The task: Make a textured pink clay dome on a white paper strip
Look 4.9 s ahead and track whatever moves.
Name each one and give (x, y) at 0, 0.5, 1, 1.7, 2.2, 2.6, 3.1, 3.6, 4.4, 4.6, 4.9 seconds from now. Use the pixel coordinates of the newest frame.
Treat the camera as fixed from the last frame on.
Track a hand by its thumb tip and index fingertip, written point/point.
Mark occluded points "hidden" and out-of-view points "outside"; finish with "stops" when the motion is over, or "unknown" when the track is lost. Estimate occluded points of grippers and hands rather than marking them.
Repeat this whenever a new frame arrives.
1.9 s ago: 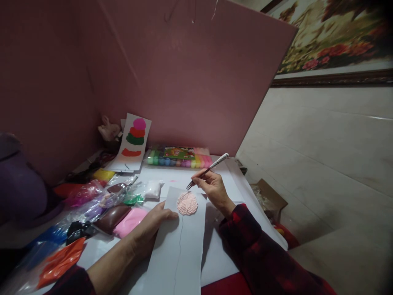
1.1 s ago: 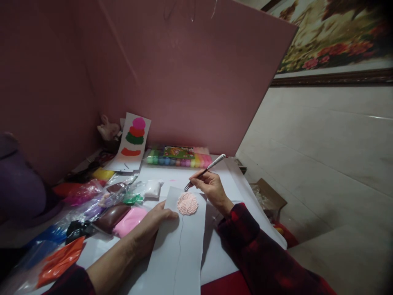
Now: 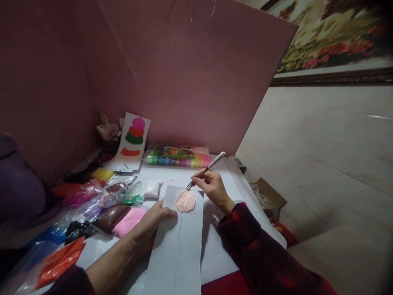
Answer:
metal fork: (206, 170) (206, 169) (208, 168) (207, 178) (205, 181) (212, 179) (209, 184) (213, 184) (215, 185) (210, 188) (217, 186)
left hand: (180, 213)/(185, 199) (178, 210)/(182, 198) (177, 209)/(180, 197) (176, 211)/(183, 199) (179, 206)/(184, 194) (178, 199)/(186, 196) (180, 204)/(187, 202) stops
right hand: (193, 178)/(193, 179) (193, 179)/(195, 180) (195, 176)/(196, 178) (191, 183)/(189, 186) (192, 186)/(189, 188) (198, 183)/(196, 184) (195, 191)/(192, 192) (197, 189)/(195, 191) (199, 189)/(195, 190) (197, 192)/(194, 193) (199, 189)/(197, 191)

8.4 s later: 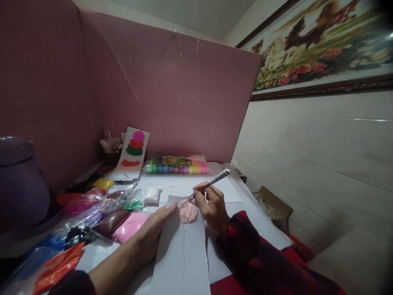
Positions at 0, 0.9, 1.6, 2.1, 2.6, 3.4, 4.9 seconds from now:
metal fork: (209, 184) (211, 185) (212, 184) (213, 184) (210, 186) (205, 194) (208, 189)

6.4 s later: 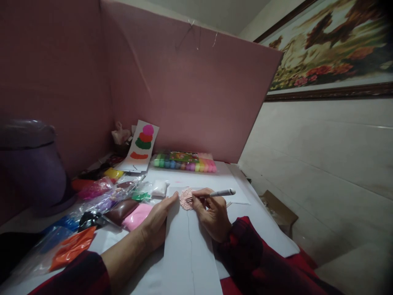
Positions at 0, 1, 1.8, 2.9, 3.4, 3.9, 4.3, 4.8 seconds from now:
metal fork: (210, 195) (214, 193) (214, 192) (214, 188) (217, 185) (215, 188) stops
right hand: (195, 198)/(192, 197) (199, 195)/(196, 197) (202, 197)/(198, 198) (201, 194)/(198, 196) (205, 190)/(202, 192) (204, 193)/(201, 195) (203, 195)/(200, 198) (203, 196)/(199, 198)

